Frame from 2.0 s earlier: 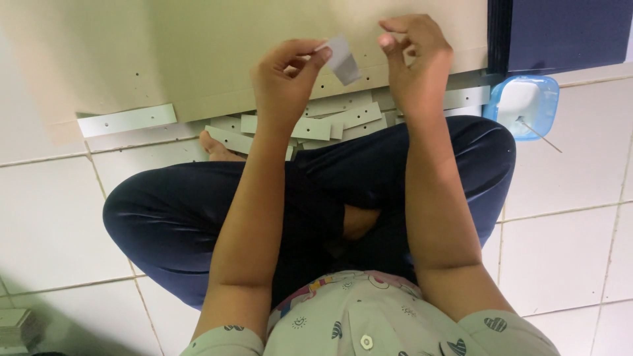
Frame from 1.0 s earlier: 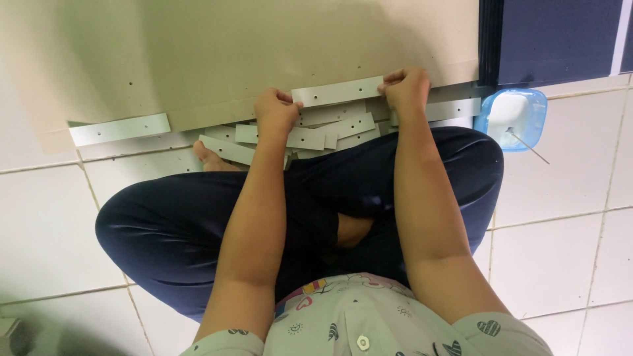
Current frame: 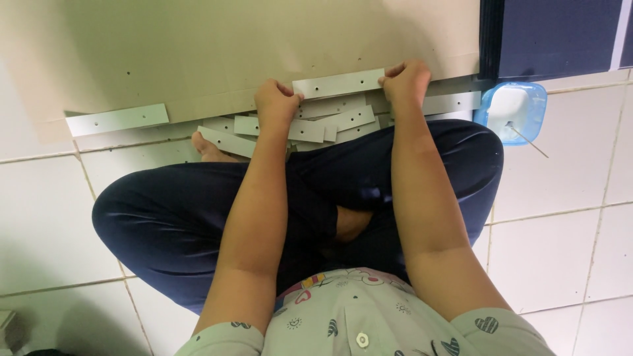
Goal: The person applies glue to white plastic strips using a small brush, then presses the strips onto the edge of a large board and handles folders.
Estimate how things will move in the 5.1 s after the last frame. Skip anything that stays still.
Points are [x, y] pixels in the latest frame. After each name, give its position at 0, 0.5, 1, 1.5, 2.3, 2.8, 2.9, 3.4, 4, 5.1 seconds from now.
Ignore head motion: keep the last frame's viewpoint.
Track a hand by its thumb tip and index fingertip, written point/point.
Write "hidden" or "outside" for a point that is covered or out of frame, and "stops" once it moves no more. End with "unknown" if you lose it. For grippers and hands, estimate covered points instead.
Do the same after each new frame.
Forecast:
left hand: [301, 95]/[290, 95] [301, 95]/[291, 94] [301, 95]/[292, 95] [301, 97]/[292, 96] [310, 91]/[310, 97] [298, 95]/[297, 97] [297, 92]/[295, 97] [297, 76]/[300, 90] [300, 85]/[304, 93] [313, 77]/[309, 89]
right hand: [382, 80]/[388, 77] [382, 80]/[386, 79] [383, 80]/[387, 79] [382, 79]/[388, 78] [365, 82]/[361, 87] [362, 82]/[358, 88] [363, 79]/[358, 85] [345, 68]/[349, 77] [345, 77]/[352, 85] [349, 72]/[358, 81]

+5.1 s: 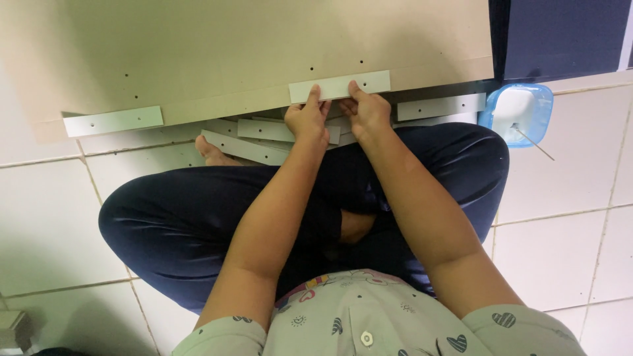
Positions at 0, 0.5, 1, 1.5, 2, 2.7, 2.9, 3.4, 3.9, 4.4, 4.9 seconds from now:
right hand: [351, 78]/[360, 87] [352, 76]/[359, 87] [352, 76]/[359, 87] [352, 75]/[358, 86] [348, 75]/[358, 85] [362, 74]/[369, 87] [397, 91]/[415, 84] [390, 75]/[384, 64] [392, 74]/[384, 61] [393, 65]/[380, 62] [393, 52]/[382, 65]

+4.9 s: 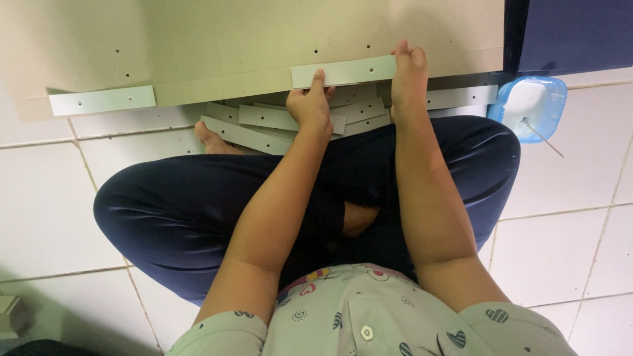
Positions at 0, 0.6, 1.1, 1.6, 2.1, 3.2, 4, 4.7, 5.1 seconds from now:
large beige cardboard sheet: [250, 46] [251, 47] [252, 47] [251, 47] [249, 31] [249, 34] [248, 35] [249, 36] [248, 28]
left hand: [319, 71]/[315, 80] [319, 71]/[316, 79] [320, 70]/[317, 79] [319, 70]/[317, 76] [320, 70]/[317, 79] [317, 69]/[311, 79] [316, 70]/[309, 79] [302, 75]/[310, 80] [305, 63]/[315, 70]
right hand: [406, 42]/[394, 55] [408, 39]/[395, 57] [409, 42]/[397, 54] [409, 42]/[395, 53] [407, 41]/[396, 54] [378, 64]/[381, 78] [374, 67]/[381, 77] [372, 69]/[380, 76] [379, 48]/[384, 46]

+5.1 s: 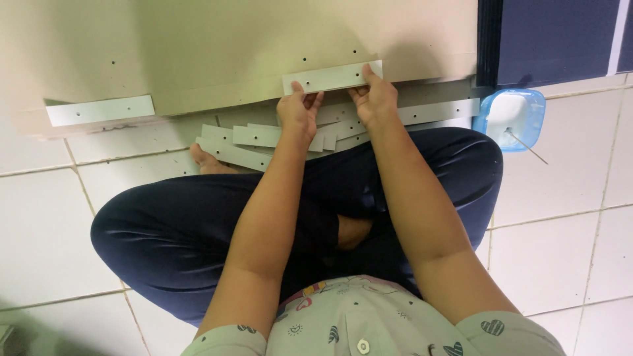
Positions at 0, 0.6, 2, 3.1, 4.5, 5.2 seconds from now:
white strip with two holes: [101, 111] [101, 111] [101, 111] [101, 111] [188, 129] [490, 183]
large beige cardboard sheet: [239, 51] [237, 50] [235, 37] [421, 17] stops
left hand: [294, 82]/[303, 89] [305, 72]/[305, 87] [291, 79]/[291, 92] outside/[9, 131] [101, 172]/[94, 164] [463, 187]/[454, 184]
right hand: [363, 66]/[368, 64] [346, 66]/[347, 71] [379, 67]/[378, 74] [115, 112]/[102, 109] [248, 106]/[246, 100] [532, 184]/[537, 176]

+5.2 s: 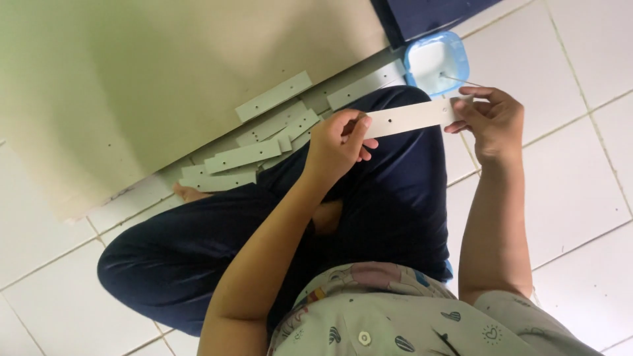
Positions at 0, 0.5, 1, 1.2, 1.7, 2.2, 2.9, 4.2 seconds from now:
white strip with two holes: [413, 116] [423, 96] [402, 42] [407, 42] [406, 45] [404, 46] [428, 87] [421, 96]
small thin glue brush: [463, 81] [468, 80] [435, 59] [448, 45] [441, 40] [451, 41] [493, 55] [473, 67]
left hand: [366, 121]/[370, 124] [376, 107]/[378, 107] [359, 77]/[363, 77] [366, 76]/[369, 78] [371, 77]/[370, 77] [367, 76]/[368, 77] [386, 100]/[390, 104] [382, 110]/[384, 112]
right hand: [454, 102]/[458, 94] [478, 86]/[484, 87] [442, 54]/[441, 56] [459, 41]/[457, 46] [449, 30]/[446, 42] [478, 36]/[475, 49] [514, 41]/[520, 57] [473, 59]/[481, 71]

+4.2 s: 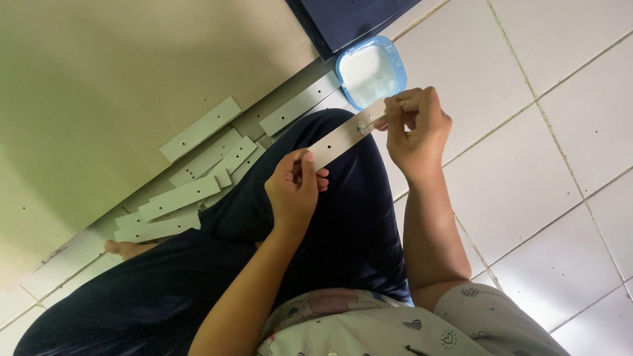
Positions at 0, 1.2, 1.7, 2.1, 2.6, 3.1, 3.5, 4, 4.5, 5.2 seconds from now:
white strip with two holes: [348, 133] [344, 129] [348, 132] [348, 155] [350, 170] stops
small thin glue brush: [388, 115] [372, 131] [358, 145] [364, 164] [370, 184] [388, 170] [381, 172] [382, 167] [384, 163] [377, 175]
left hand: [306, 155]/[311, 154] [312, 154]/[322, 135] [314, 159]/[324, 138] [318, 176]/[328, 156] [319, 193]/[323, 175] stops
right hand: [392, 97]/[400, 113] [378, 118]/[392, 132] [357, 132]/[374, 146] [369, 154]/[383, 168] [378, 168]/[389, 186] [399, 157]/[407, 175] [393, 160]/[401, 176] [395, 151]/[403, 167] [397, 146]/[403, 166] [379, 165]/[390, 180]

